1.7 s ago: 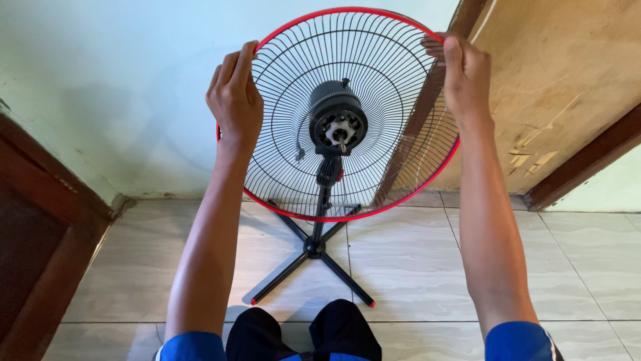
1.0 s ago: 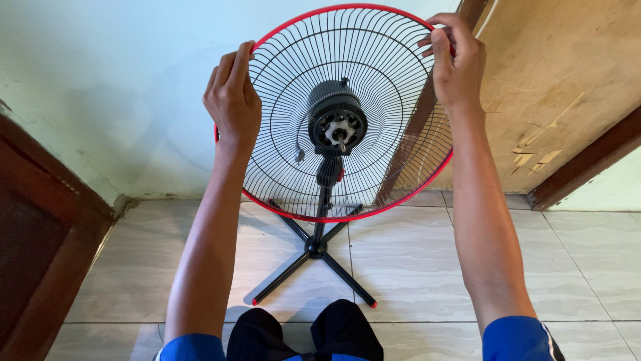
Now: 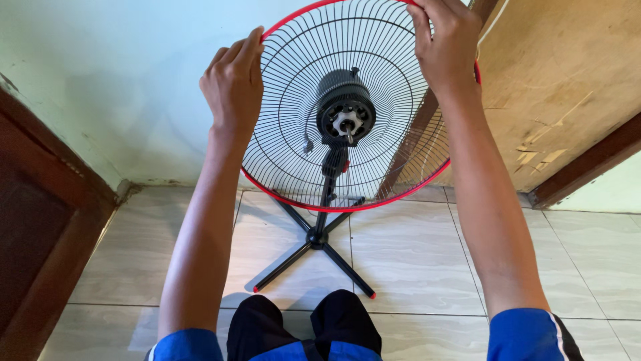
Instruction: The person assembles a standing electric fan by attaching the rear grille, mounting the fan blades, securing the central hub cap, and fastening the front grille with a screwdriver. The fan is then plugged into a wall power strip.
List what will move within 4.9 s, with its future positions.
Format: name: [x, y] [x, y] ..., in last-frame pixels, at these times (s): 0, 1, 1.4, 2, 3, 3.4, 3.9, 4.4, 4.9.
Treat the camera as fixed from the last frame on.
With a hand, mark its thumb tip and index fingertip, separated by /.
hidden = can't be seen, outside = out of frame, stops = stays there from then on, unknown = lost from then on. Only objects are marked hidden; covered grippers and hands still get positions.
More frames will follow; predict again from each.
red-rimmed rear fan grille: [348, 106] [360, 120] [357, 122] [353, 116] [384, 136] [359, 118] stops
left hand: [258, 46]/[258, 31] [234, 88]/[234, 81] [223, 113]/[226, 123] [221, 140]/[223, 142] [243, 146]/[243, 137] [465, 246]/[463, 226] outside outside outside
right hand: [417, 7]/outside [476, 63]/[469, 50] [478, 69]/[468, 66] [468, 114]/[460, 111] [482, 153]/[472, 147] [476, 197]/[478, 188] outside unknown

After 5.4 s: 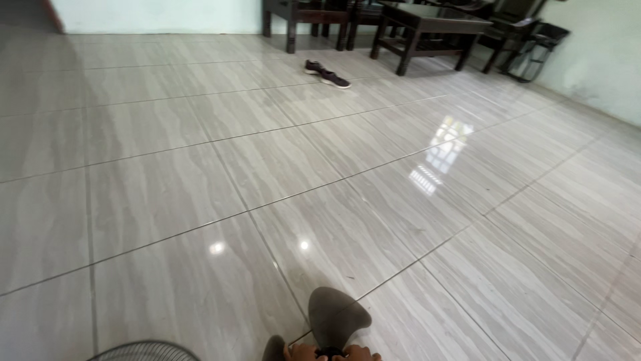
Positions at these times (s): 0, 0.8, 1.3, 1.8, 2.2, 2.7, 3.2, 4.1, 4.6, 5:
gray three-blade fan propeller: [330, 349] outside hidden hidden hidden hidden hidden hidden hidden hidden
left hand: [327, 354]/[314, 352] outside unknown
right hand: [336, 360]/[347, 354] outside unknown

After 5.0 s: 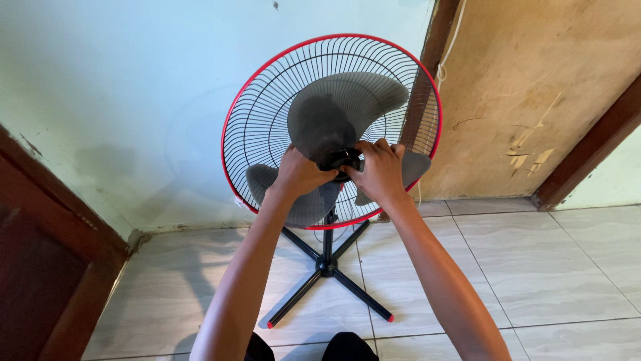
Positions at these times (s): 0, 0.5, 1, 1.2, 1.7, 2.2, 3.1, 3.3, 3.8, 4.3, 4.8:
left hand: [335, 174]/[330, 145] [338, 174]/[335, 147] [336, 169]/[340, 151] [336, 169]/[340, 147] [337, 169]/[337, 146] [334, 189]/[338, 147] [327, 190]/[340, 139] [326, 189]/[337, 141] [325, 197]/[333, 145] [328, 202]/[334, 152] [234, 176]/[208, 165]
right hand: [343, 168]/[354, 150] [343, 167]/[353, 149] [342, 167]/[353, 149] [342, 167]/[355, 151] [344, 165]/[355, 149] [338, 169]/[355, 149] [339, 169]/[353, 151] [341, 171]/[357, 154] [343, 175]/[356, 159] [341, 175]/[355, 159] [345, 176]/[362, 163]

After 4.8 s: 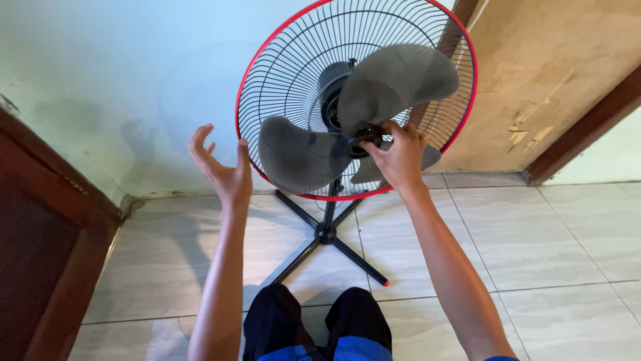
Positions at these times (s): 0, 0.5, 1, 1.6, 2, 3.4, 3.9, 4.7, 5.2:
left hand: [248, 141]/[220, 127] [259, 140]/[258, 128] [259, 143]/[258, 129] [257, 145]/[258, 131] [260, 145]/[259, 131] [363, 140]/[352, 132] [325, 172]/[312, 167] [297, 66]/[301, 9] [293, 38]/[300, 36]
right hand: [363, 146]/[381, 133] [362, 143]/[377, 131] [361, 143]/[376, 128] [365, 138]/[376, 127] [363, 133]/[375, 133] [367, 138]/[367, 139] [366, 138]/[366, 140] [374, 141]/[391, 103] [364, 141]/[381, 125]

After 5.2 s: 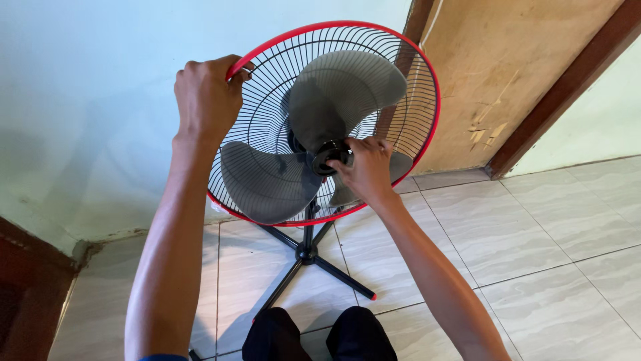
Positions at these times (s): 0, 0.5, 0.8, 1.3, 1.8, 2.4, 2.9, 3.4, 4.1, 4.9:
gray three-blade fan propeller: [330, 157] [329, 156] [325, 154] [326, 151] [325, 153] [323, 153] [323, 147] [324, 149] [314, 158] [314, 158]
left hand: [238, 69]/[245, 66] [239, 67]/[243, 64] [235, 66]/[242, 64] [239, 71]/[242, 66] [240, 69]/[243, 65] [243, 69]/[244, 65] [238, 72]/[243, 67] [243, 63]/[241, 66] [230, 81]/[226, 71] [229, 77]/[226, 76]
right hand: [327, 165]/[342, 146] [332, 161]/[342, 143] [334, 158]/[342, 145] [330, 156]/[337, 146] [328, 162]/[339, 159] [329, 150]/[323, 130] [328, 146]/[323, 129] [330, 147]/[329, 131] [275, 77]/[268, 43] [246, 63]/[247, 51]

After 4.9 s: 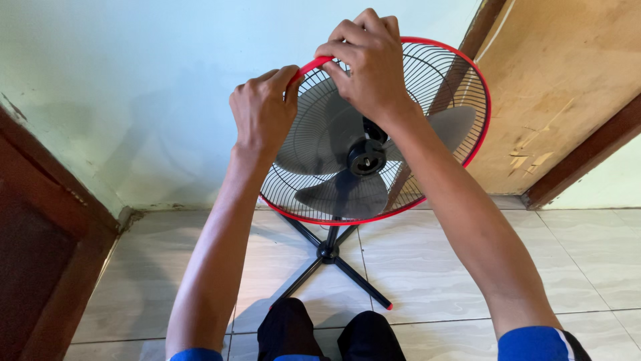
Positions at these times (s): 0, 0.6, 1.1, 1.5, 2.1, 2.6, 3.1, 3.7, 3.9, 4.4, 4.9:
red-rimmed rear fan grille: [373, 131] [371, 127] [374, 122] [354, 114] [342, 151] stops
small white hub cap: hidden hidden hidden hidden outside outside outside outside outside outside [530, 348]
left hand: [298, 76]/[296, 74] [260, 111]/[259, 103] [247, 126]/[244, 114] [229, 145]/[224, 136] [344, 233]/[346, 220] [418, 277]/[418, 262] outside outside outside outside [478, 320]/[474, 296]
right hand: [316, 64]/[319, 53] [280, 90]/[280, 78] [276, 87]/[276, 78] [419, 84]/[440, 44] [390, 205]/[383, 192] [430, 268]/[420, 250] outside outside outside outside [479, 322]/[486, 306]

